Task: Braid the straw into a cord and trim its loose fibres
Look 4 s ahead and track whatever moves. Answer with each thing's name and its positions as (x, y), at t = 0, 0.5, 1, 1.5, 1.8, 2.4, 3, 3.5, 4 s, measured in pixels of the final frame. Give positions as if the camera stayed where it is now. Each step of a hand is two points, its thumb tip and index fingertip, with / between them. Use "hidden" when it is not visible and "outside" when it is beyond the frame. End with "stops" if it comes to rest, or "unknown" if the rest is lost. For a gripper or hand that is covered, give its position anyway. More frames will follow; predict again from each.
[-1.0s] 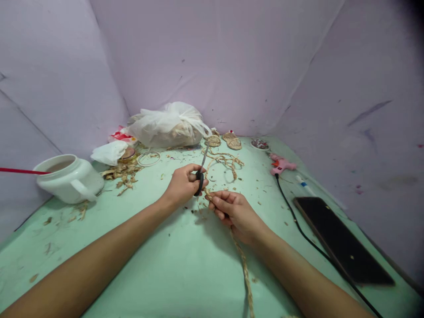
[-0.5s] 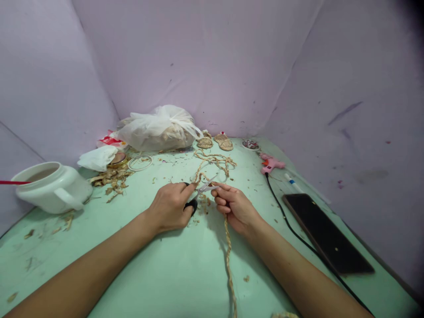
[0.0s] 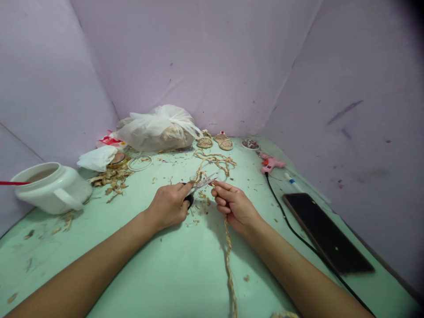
black-handled scissors: (194, 189) (190, 181) (191, 184) (199, 194) (198, 194) (198, 194) (197, 194) (198, 194) (183, 179)
braided straw cord: (226, 223) (225, 221) (224, 217) (231, 227) (231, 227) (231, 226) (232, 227) (233, 227) (229, 223)
left hand: (184, 200)/(194, 187) (186, 195)/(191, 184) (188, 197)/(192, 186) (192, 205)/(197, 188) (191, 206)/(197, 188) (189, 207)/(197, 188) (189, 208)/(199, 189) (186, 206)/(200, 194) (192, 188)/(190, 178)
right hand: (214, 189)/(214, 185) (215, 188)/(213, 185) (213, 195)/(214, 189) (216, 190)/(218, 188) (213, 192)/(216, 192) (216, 192)/(232, 191) (217, 192)/(234, 194) (218, 191)/(236, 193) (213, 199)/(225, 197)

